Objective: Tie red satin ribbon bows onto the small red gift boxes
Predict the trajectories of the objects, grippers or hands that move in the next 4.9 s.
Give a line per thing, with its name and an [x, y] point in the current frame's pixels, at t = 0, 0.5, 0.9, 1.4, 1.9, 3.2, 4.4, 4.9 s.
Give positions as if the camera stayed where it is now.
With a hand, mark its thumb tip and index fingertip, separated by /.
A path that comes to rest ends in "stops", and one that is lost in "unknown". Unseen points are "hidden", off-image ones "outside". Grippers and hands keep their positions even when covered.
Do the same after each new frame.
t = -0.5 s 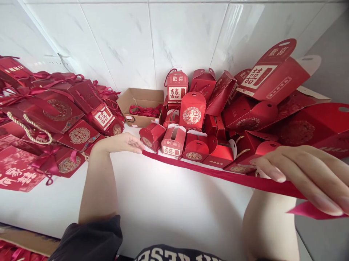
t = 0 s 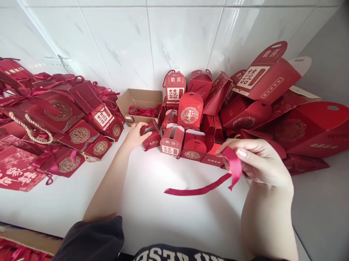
red satin ribbon: [218, 183] [287, 194] [219, 198] [212, 192] [198, 195] [197, 192] [180, 186] [185, 190]
small red gift box with cord handle: [151, 136] [151, 159] [165, 182] [173, 182] [173, 181] [174, 180] [166, 179] [165, 180]
left hand: [152, 133]/[148, 125] [147, 155]/[151, 149] [162, 171]/[165, 170] [169, 173]/[175, 176] [169, 174]/[178, 175] [172, 172]/[180, 172] [164, 174]/[161, 163] [156, 170]/[155, 174]
right hand: [231, 150]/[222, 156] [311, 148]/[280, 145] [193, 173]/[189, 164] [211, 187]/[206, 192] [204, 200]/[200, 207] [202, 193]/[199, 200] [171, 159]/[173, 167] [161, 173]/[170, 182]

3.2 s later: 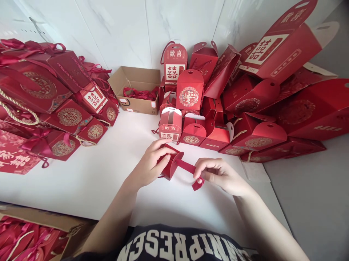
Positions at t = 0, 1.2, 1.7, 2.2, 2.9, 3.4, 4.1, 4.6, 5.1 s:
red satin ribbon: [194, 173] [177, 167] [182, 171] [182, 170] [156, 151] [179, 162] [178, 161] [174, 164] [179, 166]
small red gift box with cord handle: [171, 162] [163, 162] [162, 163] [163, 164] [165, 162] [165, 163] [171, 167] [176, 169] [178, 169]
left hand: [169, 155]/[177, 155] [161, 157]/[158, 147] [153, 153]/[152, 158] [155, 154]/[156, 156] [102, 123]/[108, 127] [147, 149]/[154, 156] [158, 159]/[153, 170] [166, 176]/[158, 176] [169, 173]/[159, 182]
right hand: [199, 174]/[196, 180] [168, 141]/[170, 149] [158, 156]/[167, 164] [158, 150]/[167, 159] [190, 152]/[188, 159] [185, 161]/[183, 173] [187, 161]/[190, 168] [184, 164]/[196, 167] [184, 165]/[195, 167]

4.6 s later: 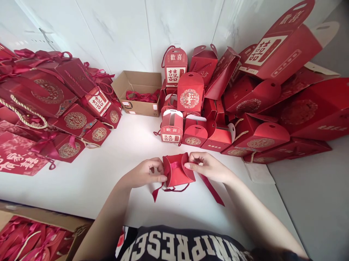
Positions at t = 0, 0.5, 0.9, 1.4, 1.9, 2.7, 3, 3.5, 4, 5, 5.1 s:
red satin ribbon: [176, 165] [181, 167] [181, 167] [178, 168] [190, 162] [201, 150] [208, 135] [208, 134] [213, 122] [215, 132] [215, 132]
small red gift box with cord handle: [178, 170] [179, 170] [180, 171] [181, 173] [182, 175] [184, 171] [183, 171] [183, 170] [187, 169] [186, 169] [187, 173]
left hand: [168, 177]/[160, 177] [171, 174]/[161, 183] [170, 176]/[168, 178] [154, 161]/[144, 171] [181, 143]/[180, 158] [192, 122]/[186, 123] [207, 117]/[205, 120] [218, 115]/[214, 121] [222, 108]/[212, 132] [190, 169]/[195, 162] [185, 167]/[195, 165]
right hand: [186, 165]/[197, 168] [186, 166]/[197, 168] [189, 165]/[200, 170] [197, 161]/[206, 168] [208, 144]/[208, 160] [214, 121]/[210, 109] [214, 123]/[215, 127] [212, 121]/[213, 118] [245, 106]/[220, 115] [247, 98]/[242, 112] [245, 97]/[240, 111]

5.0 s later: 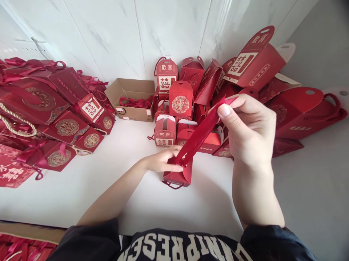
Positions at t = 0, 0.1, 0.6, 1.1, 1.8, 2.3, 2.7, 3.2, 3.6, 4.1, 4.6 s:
red satin ribbon: [200, 136] [199, 135] [202, 137] [204, 138] [233, 140] [197, 142] [185, 150] [182, 150] [186, 151] [187, 154] [182, 157]
small red gift box with cord handle: [178, 171] [178, 174] [186, 178] [187, 176] [180, 166] [177, 176] [178, 175] [178, 175] [177, 174] [176, 171] [171, 169]
left hand: [183, 172]/[188, 165] [178, 170]/[188, 168] [186, 176]/[194, 165] [195, 177]/[196, 172] [184, 167]/[180, 170] [180, 177]/[184, 174] [181, 175]/[183, 174] [181, 175]/[182, 174] [183, 171]/[180, 170] [180, 161]/[179, 167] [181, 160]/[167, 162]
right hand: [222, 106]/[220, 118] [221, 106]/[219, 117] [215, 108]/[217, 120] [218, 109]/[221, 122] [264, 119]/[260, 129] [225, 122]/[223, 123] [195, 166]/[188, 167] [185, 166]/[177, 160] [182, 165]/[181, 169] [185, 163]/[184, 165] [190, 165]/[182, 165]

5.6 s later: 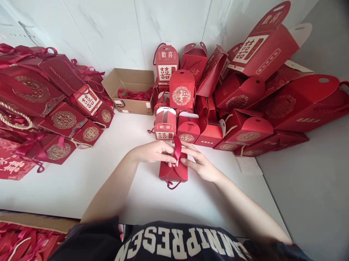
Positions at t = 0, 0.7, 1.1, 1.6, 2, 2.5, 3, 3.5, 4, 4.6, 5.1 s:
red satin ribbon: [177, 150] [176, 151] [173, 149] [175, 151] [179, 149] [182, 150] [180, 151] [180, 151] [186, 152] [183, 159] [182, 155]
left hand: [176, 162]/[178, 166] [177, 163]/[182, 166] [177, 155]/[180, 164] [172, 165]/[182, 168] [172, 164]/[181, 159] [182, 163]/[177, 158] [185, 162]/[179, 159] [185, 157]/[179, 164] [178, 151]/[180, 162] [179, 151]/[183, 157] [178, 153]/[182, 159]
right hand: [182, 160]/[173, 151] [180, 162]/[180, 162] [179, 160]/[171, 152] [176, 156]/[177, 149] [179, 155]/[184, 152] [183, 155]/[188, 152] [179, 155]/[185, 153] [180, 151]/[185, 146] [203, 155]/[207, 147] [185, 168]/[188, 160] [189, 154]/[188, 156]

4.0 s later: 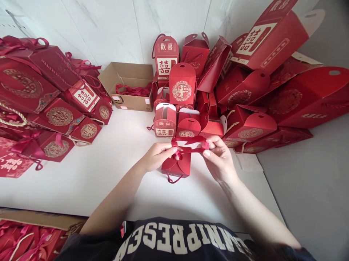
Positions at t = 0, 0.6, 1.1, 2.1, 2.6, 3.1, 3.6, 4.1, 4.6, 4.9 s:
red satin ribbon: [187, 149] [183, 156] [182, 152] [179, 153] [178, 154] [180, 157] [176, 158] [177, 157] stops
left hand: [178, 148]/[180, 159] [178, 148]/[183, 154] [178, 150]/[182, 157] [179, 149]/[178, 156] [182, 160]/[180, 159] [177, 158]/[178, 158] [174, 153]/[171, 158] [177, 155]/[171, 160] stops
right hand: [204, 152]/[207, 144] [185, 165]/[188, 158] [189, 151]/[188, 153] [189, 170]/[185, 171] [183, 174]/[176, 174] [185, 158]/[180, 156] [183, 156]/[179, 157] [185, 157]/[183, 156] [186, 155]/[181, 156] [187, 153]/[182, 155]

